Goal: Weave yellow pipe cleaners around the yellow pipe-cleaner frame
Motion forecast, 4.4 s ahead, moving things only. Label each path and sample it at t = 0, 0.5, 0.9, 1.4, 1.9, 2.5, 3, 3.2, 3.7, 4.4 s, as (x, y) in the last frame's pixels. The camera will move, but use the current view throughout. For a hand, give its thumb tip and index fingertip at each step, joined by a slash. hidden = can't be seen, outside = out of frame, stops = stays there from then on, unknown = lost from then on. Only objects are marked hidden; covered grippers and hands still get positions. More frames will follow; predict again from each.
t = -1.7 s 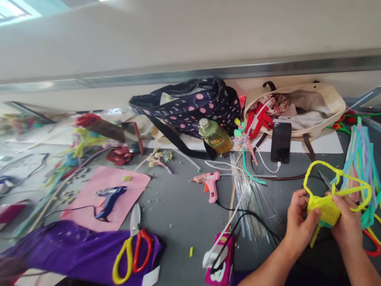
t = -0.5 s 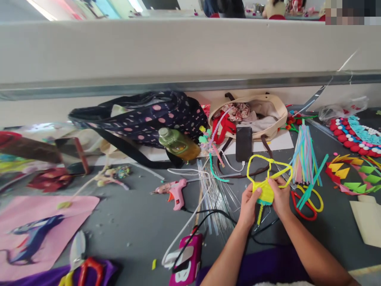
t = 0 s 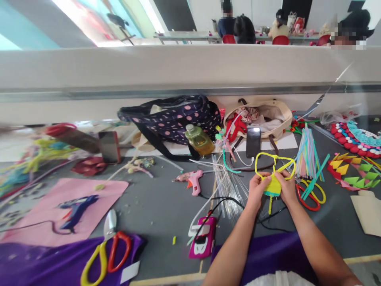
yellow pipe-cleaner frame with woven yellow and teal section: (274, 178) (276, 179) (280, 177) (276, 181) (280, 185) (278, 184) (279, 184) (281, 185) (279, 185) (276, 187)
left hand: (271, 178)/(269, 177) (276, 181)/(272, 181) (266, 177)/(260, 173) (275, 182)/(275, 184) (278, 186)/(278, 190) (275, 184)/(276, 185) (268, 177)/(265, 166) (274, 180)/(279, 177) (275, 182)/(275, 175) (278, 183)/(274, 180)
right hand: (275, 174)/(275, 175) (279, 174)/(279, 179) (282, 172)/(283, 177) (277, 176)/(277, 180) (293, 167)/(288, 170) (294, 167)/(291, 169) (297, 167)/(293, 168) (296, 167)/(293, 167) (291, 168)/(291, 171) (287, 169)/(289, 173)

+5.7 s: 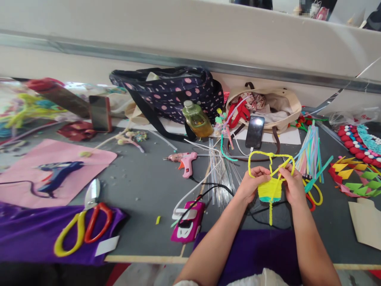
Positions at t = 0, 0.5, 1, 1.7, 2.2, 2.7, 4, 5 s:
yellow pipe-cleaner frame with woven yellow and teal section: (271, 180) (264, 171) (263, 171) (263, 170) (262, 168) (265, 169) (272, 175) (277, 173)
left hand: (273, 178)/(269, 175) (265, 170)/(261, 168) (267, 171)/(263, 169) (265, 169)/(263, 168) (262, 167)/(260, 165) (265, 169)/(263, 168) (274, 177)/(270, 170) (271, 176)/(274, 175)
right hand: (280, 168)/(280, 169) (286, 167)/(288, 166) (270, 175)/(271, 179) (268, 176)/(270, 182) (271, 176)/(275, 182) (282, 166)/(284, 168) (274, 171)/(277, 173) (276, 170)/(278, 172)

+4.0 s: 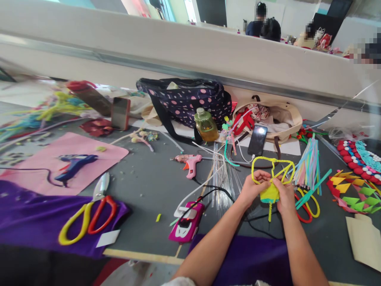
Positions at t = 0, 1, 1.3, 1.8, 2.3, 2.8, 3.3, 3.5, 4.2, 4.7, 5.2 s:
left hand: (273, 184)/(270, 178) (270, 183)/(273, 182) (269, 182)/(273, 181) (267, 179)/(265, 170) (269, 179)/(261, 180) (267, 182)/(263, 180) (266, 179)/(262, 177) (269, 181)/(265, 181) (268, 181)/(262, 180) (266, 177)/(262, 177) (262, 174)/(263, 173)
right hand: (273, 178)/(276, 181) (276, 178)/(277, 180) (275, 178)/(276, 179) (278, 178)/(278, 178) (275, 179)/(276, 179) (276, 179)/(276, 179) (272, 181)/(274, 180) (271, 181)/(272, 180) (267, 186)/(267, 179) (268, 183)/(267, 182) (268, 185)/(267, 183)

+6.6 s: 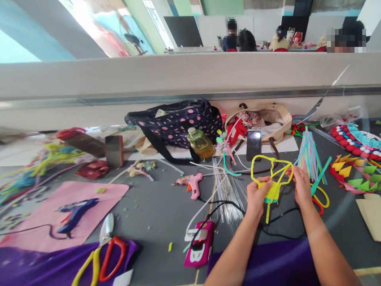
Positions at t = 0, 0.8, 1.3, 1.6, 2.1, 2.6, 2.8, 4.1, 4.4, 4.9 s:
yellow pipe-cleaner frame with woven yellow and teal section: (272, 181) (275, 185) (270, 180) (269, 180) (271, 180) (266, 177) (260, 175) (265, 176) (266, 177) (272, 178)
left hand: (273, 181)/(270, 179) (277, 184)/(273, 181) (270, 180)/(268, 178) (269, 180)/(267, 177) (270, 181)/(268, 177) (266, 178)/(262, 175) (261, 176)/(257, 174) (265, 178)/(261, 176) (266, 178)/(262, 176) (273, 180)/(268, 178)
right hand: (293, 168)/(288, 170) (294, 168)/(292, 170) (292, 172)/(291, 172) (274, 184)/(271, 183) (275, 188)/(275, 188) (279, 179)/(278, 178) (286, 173)/(287, 170) (276, 180)/(278, 180) (284, 175)/(284, 176) (284, 172)/(286, 172)

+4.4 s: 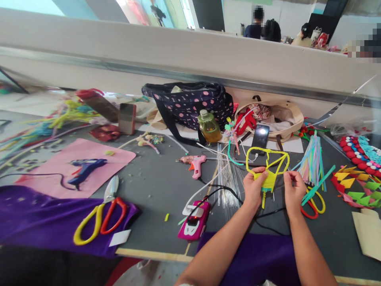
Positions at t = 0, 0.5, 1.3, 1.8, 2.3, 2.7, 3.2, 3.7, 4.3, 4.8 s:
yellow pipe-cleaner frame with woven yellow and teal section: (268, 172) (274, 175) (278, 177) (278, 179) (280, 179) (279, 180) (276, 177) stops
left hand: (269, 173)/(264, 171) (275, 176)/(270, 174) (278, 180)/(274, 176) (280, 182)/(277, 178) (282, 183)/(278, 179) (280, 182)/(276, 178) (277, 179)/(272, 176) stops
right hand: (286, 173)/(286, 175) (287, 171)/(288, 171) (295, 169)/(295, 176) (298, 168)/(297, 164) (301, 172)/(302, 171) (304, 174)/(305, 173) (303, 172)/(303, 172) stops

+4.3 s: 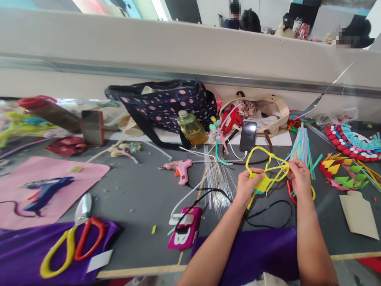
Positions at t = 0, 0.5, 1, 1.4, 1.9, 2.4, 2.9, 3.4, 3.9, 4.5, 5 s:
left hand: (266, 176)/(262, 173) (265, 175)/(262, 172) (266, 175)/(263, 170) (263, 174)/(261, 173) (262, 174)/(260, 173) (263, 174)/(260, 172) (262, 174)/(260, 172) (262, 174)/(260, 172) (261, 172)/(259, 171) stops
right hand: (290, 163)/(290, 165) (289, 163)/(290, 164) (288, 164)/(288, 163) (288, 164)/(288, 161) (288, 165)/(289, 163) (288, 167)/(290, 166) (284, 164)/(284, 163) (276, 169)/(277, 167) (277, 166)/(276, 163) (282, 166)/(281, 162) (293, 163)/(291, 159)

